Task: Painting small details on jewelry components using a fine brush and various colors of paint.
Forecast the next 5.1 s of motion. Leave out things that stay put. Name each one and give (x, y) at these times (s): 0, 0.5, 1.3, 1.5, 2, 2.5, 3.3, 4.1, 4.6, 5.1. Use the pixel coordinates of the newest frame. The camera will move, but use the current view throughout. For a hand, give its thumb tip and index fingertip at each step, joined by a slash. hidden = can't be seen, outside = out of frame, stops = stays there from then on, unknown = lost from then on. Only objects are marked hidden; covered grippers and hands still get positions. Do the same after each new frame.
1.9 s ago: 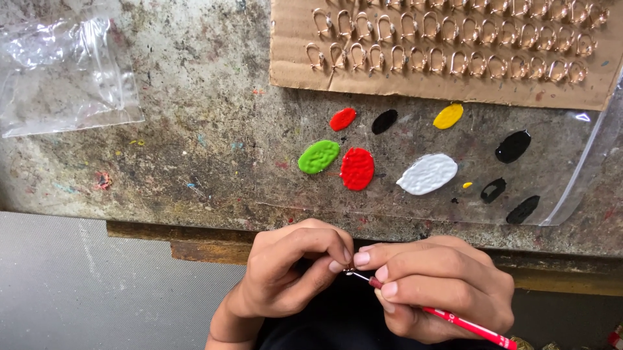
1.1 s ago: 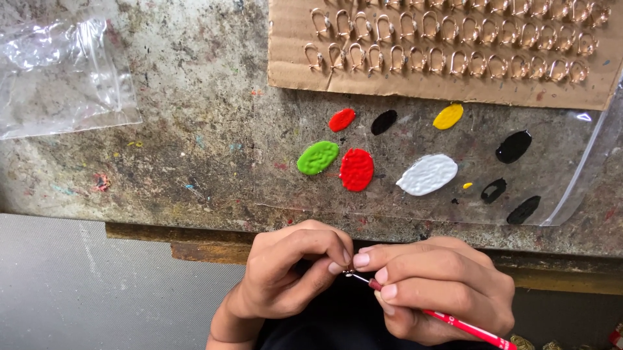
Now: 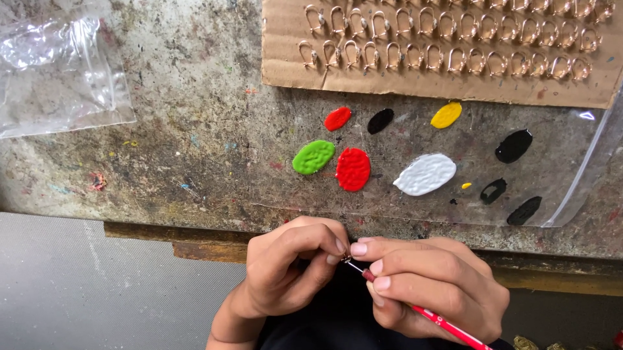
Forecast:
red fine-tipped paint brush: (422, 310) (418, 310) (417, 308) (418, 308) (419, 308) (419, 309) (413, 311) (420, 311) (440, 320) (586, 319)
left hand: (333, 249)/(336, 248) (332, 249)/(335, 246) (333, 249)/(336, 248) (333, 249)/(336, 248) (334, 248)/(337, 247) (334, 248)/(337, 247) (335, 249)/(336, 247) (335, 248)/(338, 249) (336, 251)/(338, 253) (333, 253)/(337, 261)
right hand: (372, 282)/(378, 284) (369, 281)/(376, 282) (371, 282)/(377, 283) (371, 281)/(378, 282) (372, 280)/(378, 281) (372, 281)/(378, 280) (367, 286)/(374, 284) (373, 289)/(380, 285) (392, 292)/(402, 292) (541, 280)/(587, 286)

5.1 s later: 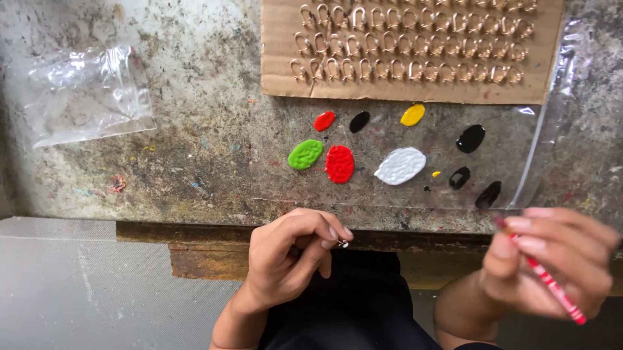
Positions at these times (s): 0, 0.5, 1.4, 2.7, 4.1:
red fine-tipped paint brush: (540, 271) (569, 250) (568, 263) (416, 274) (414, 274)
left hand: (324, 232)/(328, 239) (329, 243)/(325, 244) (336, 239)/(333, 241) (335, 231)/(333, 230) (332, 232)/(332, 230)
right hand: (501, 242)/(540, 245) (543, 217)/(546, 228) (537, 237)/(549, 243) (369, 253)/(384, 257) (370, 258)/(383, 256)

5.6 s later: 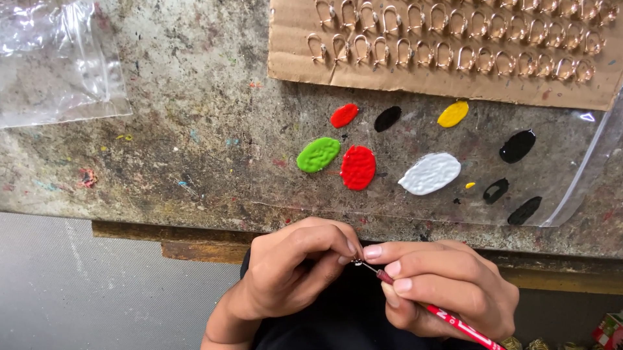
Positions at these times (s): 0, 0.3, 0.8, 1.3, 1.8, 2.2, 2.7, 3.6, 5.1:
red fine-tipped paint brush: (434, 310) (432, 310) (431, 309) (447, 318) (608, 291) (608, 290) (460, 327) (432, 308) (427, 306)
small gold clip earring component: (357, 262) (356, 262) (355, 262) (356, 263) (357, 260) (357, 260) (363, 251) stops
right hand: (384, 287)/(403, 287) (384, 289)/(400, 289) (381, 287)/(398, 287) (406, 292)/(423, 296) (566, 238)/(566, 252) (565, 238)/(568, 250) (408, 311)/(414, 308) (383, 277)/(396, 278) (378, 280)/(392, 279)

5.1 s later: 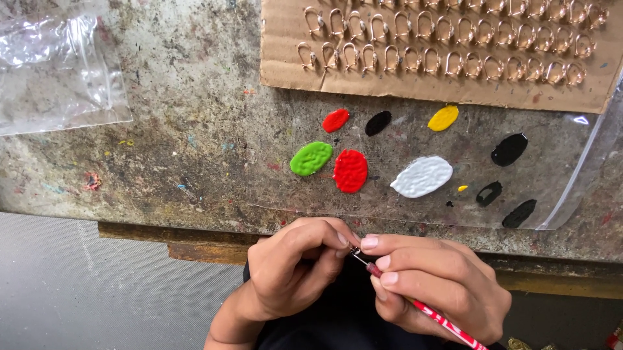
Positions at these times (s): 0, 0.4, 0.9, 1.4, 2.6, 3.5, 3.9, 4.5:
red fine-tipped paint brush: (421, 306) (421, 308) (427, 316) (428, 317) (428, 315) (451, 322) (458, 327) outside
small gold clip earring component: (354, 251) (355, 251) (350, 254) (351, 259) (353, 259) (359, 281) (366, 288) (364, 296)
left hand: (341, 245)/(339, 242) (340, 246)/(339, 242) (335, 255)/(331, 252) (345, 263)/(337, 260) (347, 263)/(337, 258) (348, 265)/(352, 270) (352, 272)/(360, 274) (353, 277)/(357, 276)
right hand: (373, 280)/(386, 279) (373, 279)/(387, 280) (380, 287)/(399, 289) (376, 291)/(397, 292) (377, 288)/(399, 288) (402, 285)/(423, 286) (414, 290)/(434, 292) (547, 331)/(561, 321)

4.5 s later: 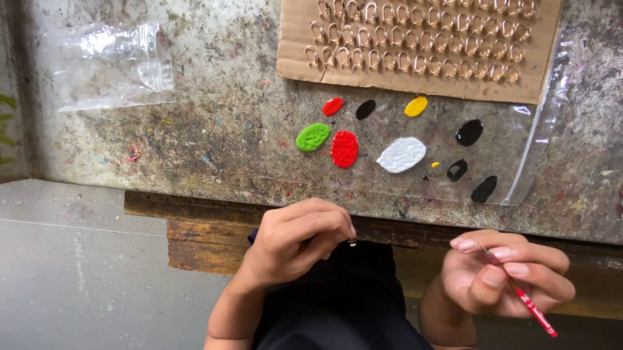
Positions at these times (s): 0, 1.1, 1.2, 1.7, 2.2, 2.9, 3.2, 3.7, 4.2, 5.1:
red fine-tipped paint brush: (519, 292) (560, 299) (557, 293) (550, 284) (548, 288) (548, 288) (549, 288) (550, 292) (542, 294) (557, 289)
small gold clip earring component: (351, 242) outside outside outside outside outside outside outside stops
left hand: (343, 230)/(347, 231) outside outside outside outside outside outside outside (336, 266)/(333, 238) (359, 275)/(359, 265)
right hand: (502, 272)/(517, 270) (499, 263)/(504, 265) (497, 262)/(505, 263) (502, 264)/(509, 267) (496, 264)/(502, 265) (496, 261)/(503, 263) (497, 259)/(502, 261) (496, 259)/(500, 260) (492, 260)/(499, 260) (513, 260)/(521, 258)

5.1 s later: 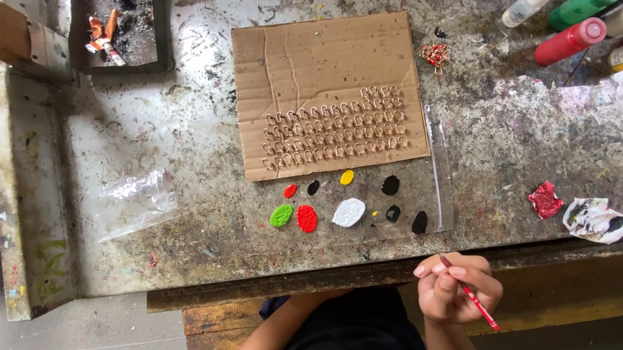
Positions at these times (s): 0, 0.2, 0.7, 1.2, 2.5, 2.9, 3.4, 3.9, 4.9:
red fine-tipped paint brush: (469, 293) (467, 287) (578, 235) (589, 241) hidden hidden hidden (557, 164) hidden
bunch of red and gold jewelry components: (434, 54) (434, 54) (434, 54) (434, 54) (432, 62) (448, 71) (443, 70) (444, 59) hidden
paint-stained white tissue: (593, 220) (593, 220) (593, 220) (592, 229) (567, 212) (567, 212) (567, 212) (567, 212) hidden
left hand: (373, 328)/(371, 318) (373, 335)/(370, 322) outside/(354, 341) outside/(349, 338) (276, 291)/(276, 282) (278, 292)/(276, 281) (279, 289)/(277, 281) (279, 292)/(277, 282) (199, 257)/(188, 247)
right hand: (449, 277)/(458, 274) (467, 298)/(457, 273) (571, 237)/(579, 241) (597, 251)/(593, 244) (441, 74)/(423, 48) (447, 76)/(435, 62) (447, 79)/(434, 58) (456, 67)/(448, 47) (232, 243)/(217, 247)

